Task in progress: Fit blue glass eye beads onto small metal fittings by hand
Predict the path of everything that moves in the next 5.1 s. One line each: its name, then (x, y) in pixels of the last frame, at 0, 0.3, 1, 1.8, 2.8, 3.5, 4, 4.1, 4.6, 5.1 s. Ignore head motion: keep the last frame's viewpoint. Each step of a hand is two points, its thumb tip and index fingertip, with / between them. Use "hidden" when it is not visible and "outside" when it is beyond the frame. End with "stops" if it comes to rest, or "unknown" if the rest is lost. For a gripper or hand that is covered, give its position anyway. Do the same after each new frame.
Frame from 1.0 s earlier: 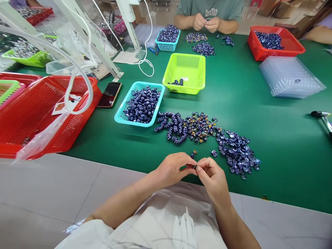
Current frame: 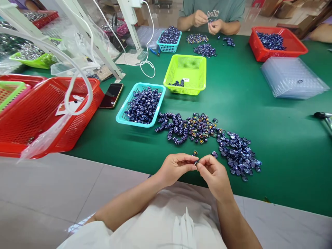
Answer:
left hand: (199, 168)/(198, 161) (198, 169)/(198, 163) (195, 160)/(194, 157) (197, 162)/(199, 159) (194, 160)/(198, 159) (195, 161)/(198, 159) (195, 165)/(200, 161) stops
right hand: (199, 163)/(200, 167) (198, 164)/(200, 169) (200, 165)/(198, 161) (201, 166)/(197, 165) (195, 167)/(191, 173) (200, 175)/(197, 172) (202, 171)/(199, 167) (202, 170)/(199, 166) (200, 169)/(196, 165) (201, 167)/(198, 162)

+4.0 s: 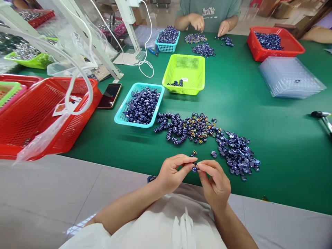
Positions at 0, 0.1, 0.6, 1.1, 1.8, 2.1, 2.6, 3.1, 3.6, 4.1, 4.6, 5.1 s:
blue eye bead with metal fitting: (195, 167) (195, 167) (193, 166) (195, 166) (197, 168) (198, 169) (195, 164) (192, 159) (194, 159) (194, 158) (193, 158) (191, 157)
left hand: (194, 165)/(199, 161) (194, 165)/(199, 161) (193, 165)/(197, 161) (193, 165)/(196, 160) (196, 166)/(199, 164) (196, 167)/(200, 165) (195, 163)/(197, 161) (194, 159)/(195, 156) (198, 158)/(196, 155) (196, 156)/(195, 154) stops
right hand: (201, 171)/(198, 167) (201, 170)/(198, 167) (199, 169)/(195, 165) (200, 167)/(197, 162) (200, 168)/(197, 167) (200, 167)/(197, 167) (224, 159)/(221, 156) (214, 154)/(213, 155) (205, 169)/(201, 165) (200, 168)/(197, 156) (200, 167)/(199, 159) (200, 169)/(200, 164)

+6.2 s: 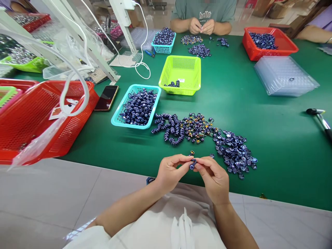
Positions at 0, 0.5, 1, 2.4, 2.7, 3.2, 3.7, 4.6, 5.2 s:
blue eye bead with metal fitting: (192, 165) (196, 166) (194, 170) (190, 169) (165, 144) hidden hidden hidden hidden
gold-lined metal fitting: (192, 153) (192, 153) (192, 153) (192, 153) (192, 153) (192, 153) (187, 158) (192, 163) (192, 163)
small blue eye bead: hidden hidden hidden hidden hidden (189, 156) (187, 158) (192, 167) (192, 165)
left hand: (193, 163)/(194, 160) (193, 166)/(199, 162) (192, 168)/(197, 167) (192, 177)/(196, 164) (165, 148)/(167, 141) (135, 121)/(136, 115) (184, 156)/(190, 151) (192, 163)/(193, 162) (191, 161)/(190, 164)
right hand: (198, 166)/(195, 162) (199, 165)/(197, 162) (195, 167)/(192, 164) (193, 167)/(187, 163) (185, 166)/(182, 149) (218, 157)/(214, 152) (194, 161)/(187, 158) (201, 171)/(195, 170) (196, 167)/(194, 163)

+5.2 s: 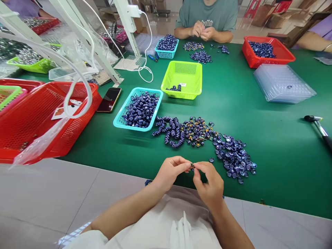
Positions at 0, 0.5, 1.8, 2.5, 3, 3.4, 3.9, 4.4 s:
small blue eye bead: (192, 168) hidden (190, 159) (193, 171) (188, 165) (189, 170) (191, 175) (187, 174)
left hand: (191, 164)/(190, 168) (187, 165)/(189, 164) (188, 159)/(189, 157) (188, 165)/(191, 159) (188, 169)/(192, 163) (189, 171)/(193, 166) (188, 170)/(195, 164) (188, 163)/(188, 160)
right hand: (196, 171)/(194, 166) (196, 170)/(194, 169) (194, 172)/(192, 171) (196, 170)/(193, 171) (196, 168)/(196, 171) (192, 168)/(191, 172) (190, 166)/(193, 170) (193, 169)/(191, 164)

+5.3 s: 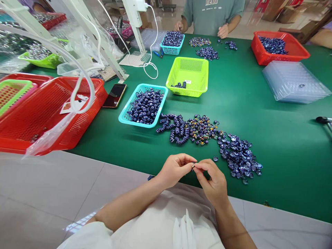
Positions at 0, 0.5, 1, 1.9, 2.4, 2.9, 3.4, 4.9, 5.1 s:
gold-lined metal fitting: (193, 166) (196, 165) (197, 163) (197, 166) (197, 167) (197, 167) (198, 169) (193, 157) (193, 157)
small blue eye bead: (194, 172) (195, 172) (195, 173) (195, 175) (196, 172) (195, 171) (195, 173) (192, 158) (190, 159)
left hand: (196, 165)/(197, 163) (198, 167)/(199, 164) (197, 162)/(199, 161) (197, 164)/(198, 162) (194, 167)/(199, 165) (193, 167)/(198, 164) (195, 168)/(200, 167) (194, 156)/(193, 153) (194, 157)/(193, 154)
right hand: (197, 170)/(194, 167) (199, 166)/(199, 166) (198, 170)/(190, 175) (201, 175)/(199, 170) (202, 173)/(200, 168) (201, 170)/(198, 166) (200, 170)/(197, 170) (201, 165)/(196, 157) (200, 166)/(196, 160)

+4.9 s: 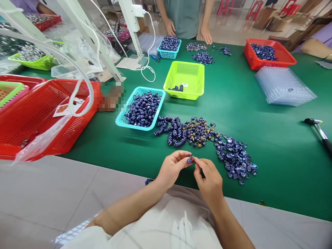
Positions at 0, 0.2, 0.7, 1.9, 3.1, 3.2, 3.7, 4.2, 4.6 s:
gold-lined metal fitting: (191, 159) (190, 159) (193, 162) (195, 169) (197, 176) (194, 175) hidden hidden hidden
small blue eye bead: (189, 160) (188, 161) (190, 165) (195, 174) (196, 180) (193, 177) hidden hidden hidden
round blue cap: (193, 160) (193, 161) (194, 161) (196, 168) (197, 174) (196, 174) hidden hidden hidden
left hand: (191, 158)/(190, 156) (191, 159)/(190, 156) (192, 162)/(193, 158) (193, 170)/(198, 167) (198, 184)/(201, 167) (196, 183)/(200, 169) (146, 119)/(146, 112) (165, 130)/(166, 118) (196, 167)/(198, 157)
right hand: (198, 167)/(194, 159) (197, 168)/(193, 162) (196, 166)/(195, 161) (197, 169)/(194, 164) (196, 177)/(191, 173) (196, 175)/(189, 169) (190, 168)/(187, 153) (200, 147)/(196, 144) (199, 161)/(197, 160)

